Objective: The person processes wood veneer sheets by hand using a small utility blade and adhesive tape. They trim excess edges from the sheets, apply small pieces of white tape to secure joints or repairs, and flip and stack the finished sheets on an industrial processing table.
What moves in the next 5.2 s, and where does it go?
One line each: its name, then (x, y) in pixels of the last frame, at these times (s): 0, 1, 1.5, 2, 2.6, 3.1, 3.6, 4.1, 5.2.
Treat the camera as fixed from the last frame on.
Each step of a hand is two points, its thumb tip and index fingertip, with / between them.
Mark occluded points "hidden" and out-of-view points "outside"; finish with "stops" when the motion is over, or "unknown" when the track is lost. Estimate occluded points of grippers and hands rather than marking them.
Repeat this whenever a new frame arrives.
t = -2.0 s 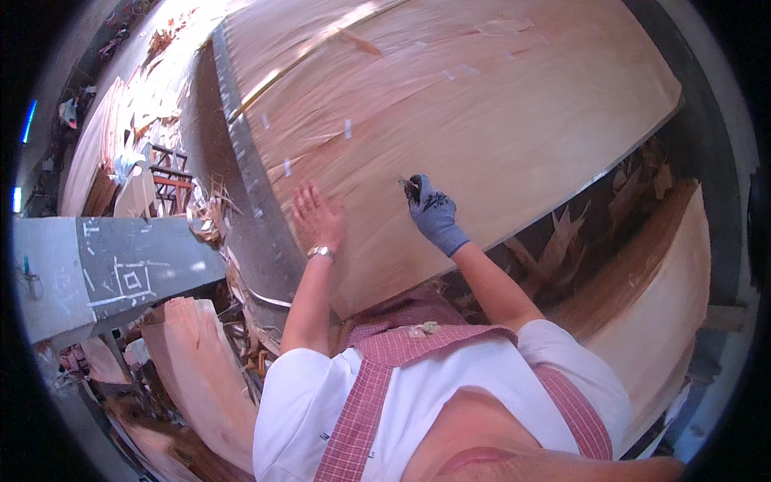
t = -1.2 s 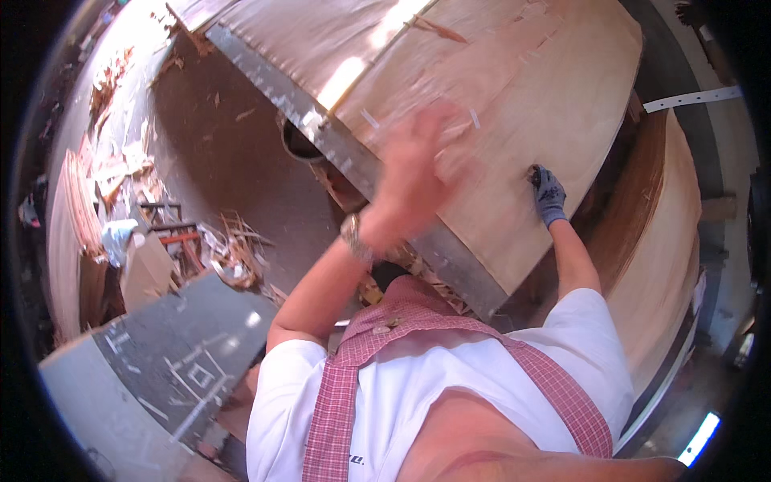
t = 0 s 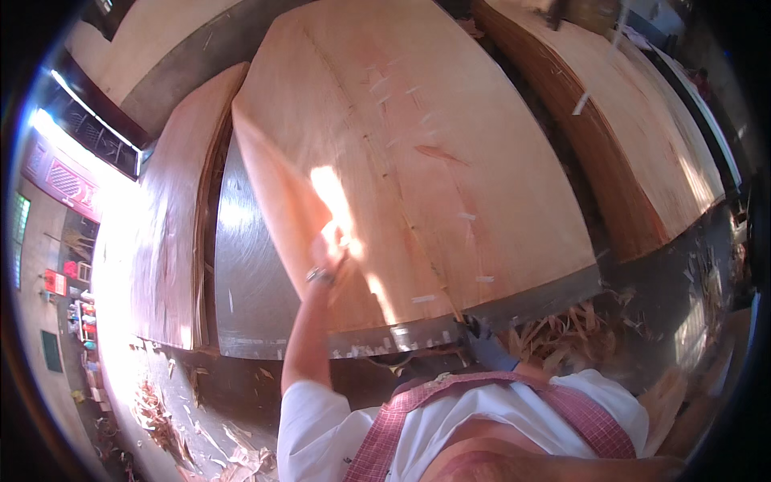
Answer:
large taped veneer sheet: (392, 169) (455, 148) (555, 133) (605, 122) (647, 135) (645, 138) (636, 138) (638, 138) (641, 147)
long bamboo stick: (385, 175) (522, 255) (654, 126) hidden hidden hidden hidden hidden hidden
small utility blade: (465, 323) (575, 230) (685, 204) (713, 183) (721, 191) (716, 191) (706, 193) (703, 200) (704, 218)
left hand: (344, 240)/(336, 226) (601, 205)/(594, 188) (612, 274)/(605, 275) (590, 210)/(586, 210) (659, 207)/(659, 209) (659, 217)/(657, 221) (652, 227)/(647, 231) (652, 218)/(647, 221) (650, 235)/(652, 238)
right hand: (464, 331)/(467, 320) (566, 229)/(562, 233) (681, 204)/(676, 207) (711, 181)/(707, 181) (720, 188)/(718, 187) (716, 190)/(715, 189) (705, 194)/(704, 193) (703, 199)/(701, 198) (702, 213)/(701, 211)

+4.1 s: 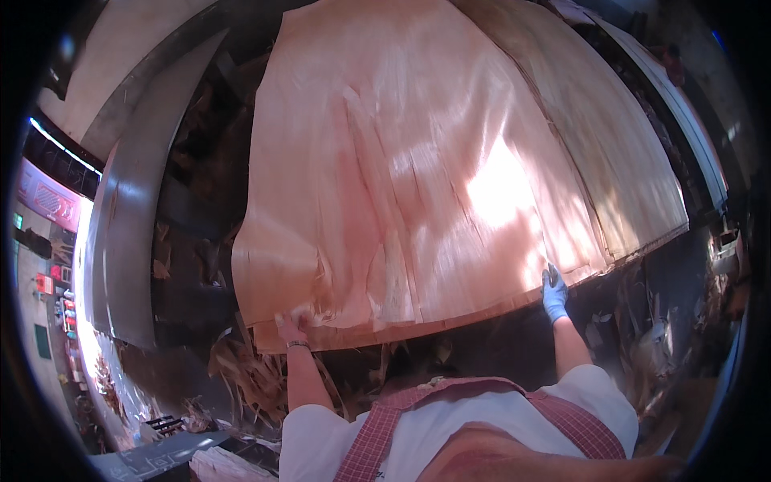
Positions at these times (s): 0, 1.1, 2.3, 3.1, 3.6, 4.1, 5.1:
large taped veneer sheet: (404, 163) (401, 179) (409, 229) (398, 255) (396, 261) (404, 273) (402, 177)
small utility blade: (551, 275) (539, 314) (550, 278) (544, 288) (546, 289) (544, 291) (613, 325)
left hand: (285, 314)/(288, 315) (281, 335)/(287, 339) (302, 330)/(308, 335) (303, 332)/(306, 337) (268, 341)/(268, 345) (268, 346)/(270, 346) unknown
right hand: (546, 276)/(551, 270) (533, 304)/(542, 296) (542, 276)/(550, 266) (536, 286)/(545, 275) (538, 286)/(548, 275) (537, 288)/(543, 279) (586, 338)/(590, 345)

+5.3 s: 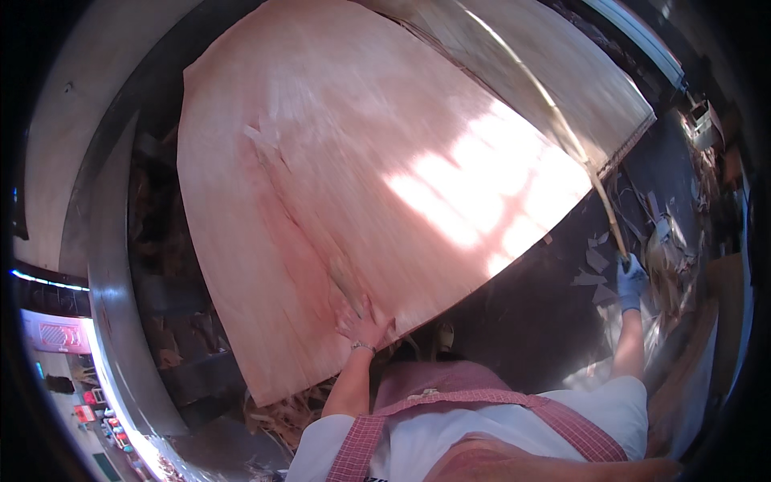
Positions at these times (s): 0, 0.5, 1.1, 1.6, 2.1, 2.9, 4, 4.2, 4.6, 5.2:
long bamboo stick: (554, 108) (427, 76) (462, 44) (449, 66) (405, 57) (434, 44) (407, 100) (409, 103) (415, 108) (354, 165)
small utility blade: (625, 263) (498, 142) (542, 95) (536, 126) (496, 105) (495, 99) (472, 157) (470, 157) (470, 155) (419, 239)
torn reddish veneer strip: (307, 229) (307, 229) (307, 229) (307, 229) (307, 229) (307, 229) (307, 232) (279, 238) (277, 361) (397, 437)
left hand: (392, 319)/(362, 295) (396, 319)/(367, 297) (451, 276)/(424, 255) (459, 264)/(427, 251) (459, 266)/(428, 250) (461, 263)/(430, 247) (308, 222)/(294, 227) (271, 238)/(271, 246) (261, 380)/(262, 372) (401, 480)/(397, 478)
right hand: (615, 256)/(620, 259) (491, 136)/(501, 142) (533, 94)/(539, 98) (530, 121)/(533, 123) (493, 103)/(498, 105) (488, 95)/(495, 101) (464, 156)/(472, 159) (461, 155)/(469, 158) (461, 153)/(469, 154) (412, 229)/(415, 243)

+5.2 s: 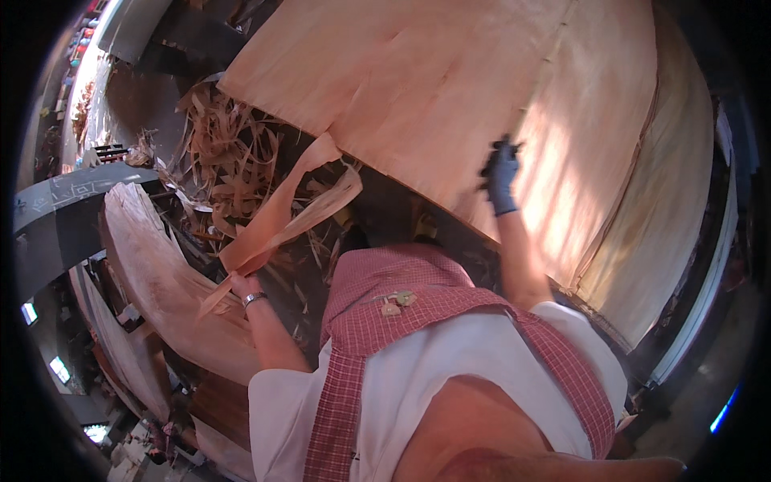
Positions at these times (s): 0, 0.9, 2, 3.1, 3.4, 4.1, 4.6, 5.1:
long bamboo stick: (545, 60) outside (104, 28) (102, 28) (111, 22) (99, 50) (104, 39) (100, 43)
small utility blade: (498, 147) hidden hidden (101, 50) (112, 42) (104, 27) (101, 26) (100, 32)
torn reddish veneer strip: (271, 229) (149, 220) hidden hidden hidden hidden hidden hidden
left hand: (230, 265)/(228, 260) (152, 226)/(157, 225) (94, 131)/(96, 130) (92, 57)/(95, 58) (93, 55)/(92, 60) (98, 52)/(100, 50) stops
right hand: (506, 136)/(491, 144) (358, 91)/(357, 102) (105, 69)/(104, 76) (98, 50)/(105, 46) (112, 42)/(117, 36) (101, 31)/(106, 25) (100, 26)/(104, 23) (99, 33)/(103, 29)

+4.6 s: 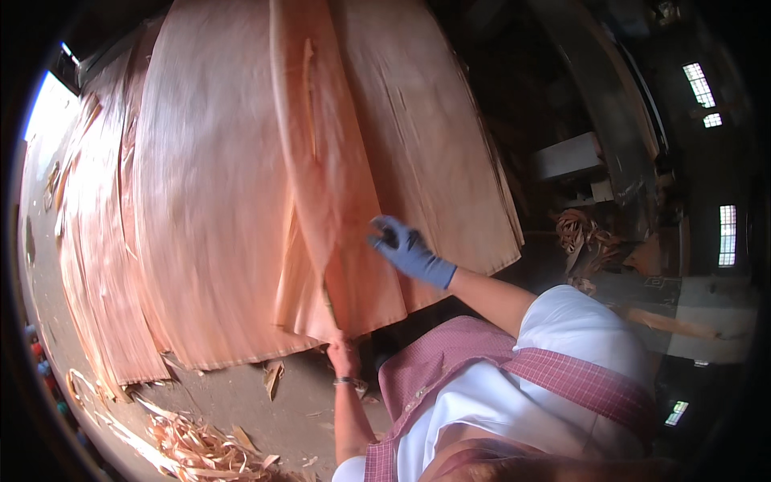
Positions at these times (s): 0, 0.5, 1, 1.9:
long bamboo stick: (325, 295) (378, 303) (436, 309) hidden
small utility blade: (383, 233) (321, 280) hidden hidden
large cracked veneer sheet: (328, 169) (286, 205) (311, 158) (580, 102)
left hand: (339, 330)/(347, 343) (363, 332)/(323, 341) (432, 331)/(422, 322) (638, 187)/(628, 177)
right hand: (369, 242)/(377, 221) (312, 287)/(314, 265) (412, 277)/(409, 269) (640, 231)/(638, 226)

